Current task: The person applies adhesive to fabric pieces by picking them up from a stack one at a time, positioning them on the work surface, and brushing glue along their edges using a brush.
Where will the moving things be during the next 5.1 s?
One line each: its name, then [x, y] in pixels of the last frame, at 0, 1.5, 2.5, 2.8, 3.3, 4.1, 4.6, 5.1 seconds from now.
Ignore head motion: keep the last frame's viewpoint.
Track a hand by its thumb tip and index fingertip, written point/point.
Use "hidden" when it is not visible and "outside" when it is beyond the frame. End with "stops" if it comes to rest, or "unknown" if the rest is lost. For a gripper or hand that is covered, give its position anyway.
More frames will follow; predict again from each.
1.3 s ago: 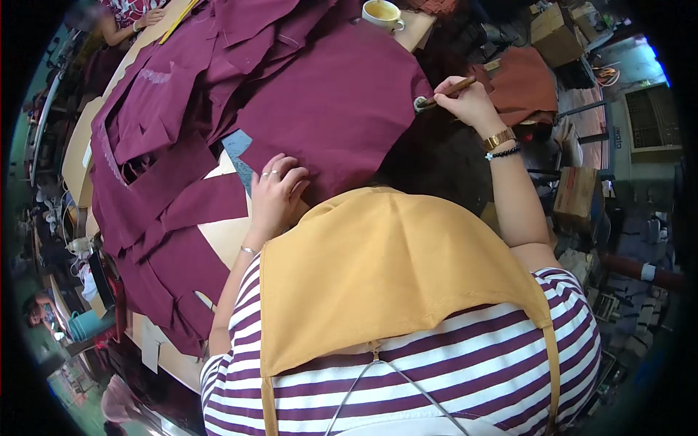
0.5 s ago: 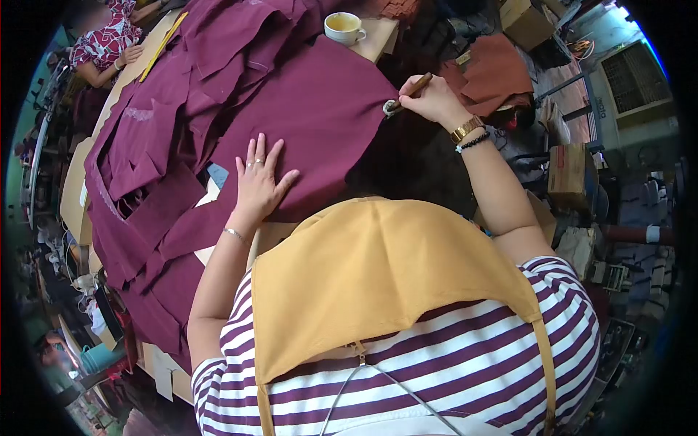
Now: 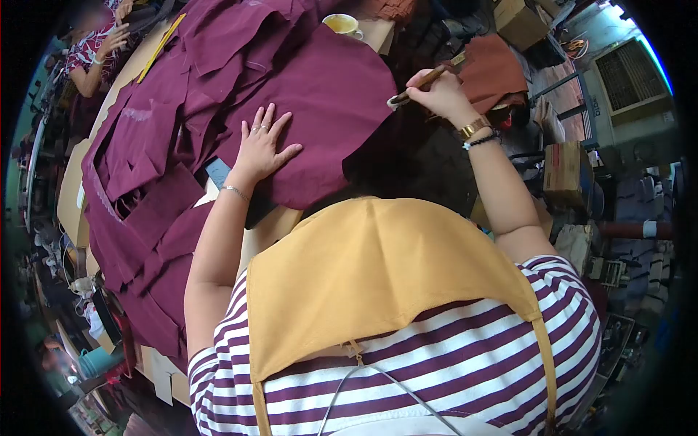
wooden-handled glue brush: [422, 84] [430, 94] [414, 114] [398, 120] [405, 116] [378, 113] [424, 105] [402, 124]
maroon fabric piece: hidden hidden [307, 116] [307, 116] [312, 114] [325, 103] [334, 105] [333, 102]
right hand: [411, 89]/[413, 87] [422, 90]/[426, 88] [406, 115]/[407, 112] [393, 123]/[394, 121] [397, 119]/[399, 115] [372, 118]/[373, 113] [417, 107]/[417, 105] [399, 127]/[400, 124]

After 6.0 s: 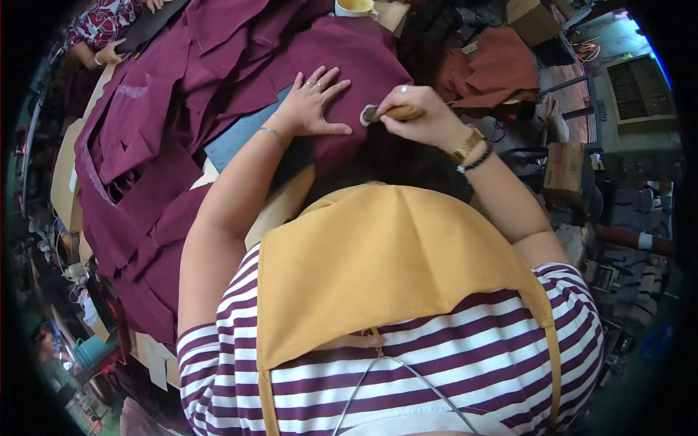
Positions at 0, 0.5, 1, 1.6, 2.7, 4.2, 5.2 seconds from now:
wooden-handled glue brush: [392, 112] [492, 115] [514, 122] [475, 71] [318, 33] [413, 44] outside
maroon fabric piece: [340, 78] [329, 70] outside hidden hidden hidden hidden
maroon fabric piece: hidden hidden hidden [152, 273] [146, 282] [321, 109] [313, 98]
left hand: [346, 131]/[348, 81] [313, 100]/[303, 97] unknown
right hand: [391, 120]/[388, 112] [486, 115]/[486, 112] [511, 119]/[510, 116] [475, 71]/[471, 67] [301, 62]/[305, 42] [404, 48]/[411, 36] outside

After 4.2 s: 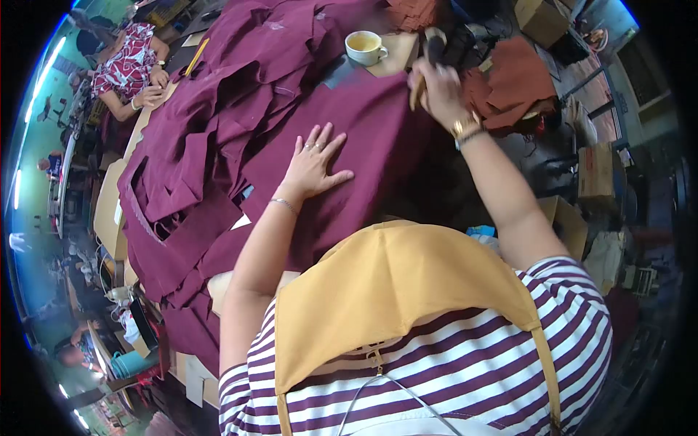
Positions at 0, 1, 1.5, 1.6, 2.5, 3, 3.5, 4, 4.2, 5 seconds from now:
wooden-handled glue brush: [420, 78] [401, 12] [371, 25] [379, 12] outside [428, 133] [423, 134] [436, 135] [457, 133] [421, 145]
maroon fabric piece: [344, 153] [336, 143] [333, 151] [332, 144] [342, 150] [339, 154] [337, 152] [346, 148] [350, 142] [341, 143]
left hand: [349, 176]/[340, 137] [364, 184]/[326, 140] [357, 212]/[346, 168] [365, 199]/[345, 159] [353, 174]/[332, 139] [357, 171]/[336, 135] [358, 169]/[337, 133] [365, 154]/[351, 116] [365, 146]/[357, 108] [339, 175]/[324, 140]
right hand: [413, 83]/[416, 71] [395, 16]/[393, 11] [361, 31]/[367, 32] [370, 15]/[373, 19] outside [426, 136]/[427, 129] [423, 135]/[422, 129] [435, 142]/[434, 138] [457, 136]/[455, 130] [422, 148]/[422, 141]

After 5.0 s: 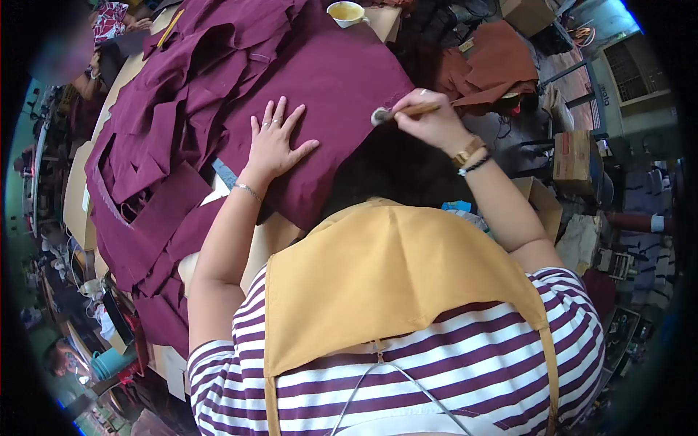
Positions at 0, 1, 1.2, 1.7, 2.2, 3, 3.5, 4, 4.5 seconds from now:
wooden-handled glue brush: [405, 111] [399, 126] [367, 142] [380, 140] [357, 141] [422, 111] [514, 102] [503, 86] [452, 48]
maroon fabric piece: [318, 109] [314, 118] [317, 115] [319, 111] [322, 107] [321, 93] [295, 8] [169, 32] hidden
left hand: [315, 143]/[300, 107] [307, 159]/[286, 121] [306, 158]/[287, 120] [309, 151]/[292, 111] [314, 141]/[305, 101] [285, 134]/[267, 122] outside [143, 72]/[142, 78] [177, 227]/[150, 226]
right hand: [406, 114]/[405, 108] [393, 131]/[393, 126] [366, 146]/[365, 140] [375, 143]/[375, 137] [354, 151]/[350, 145] [415, 116]/[413, 110] [513, 101]/[512, 98] [502, 85]/[500, 82] [445, 46]/[441, 41]

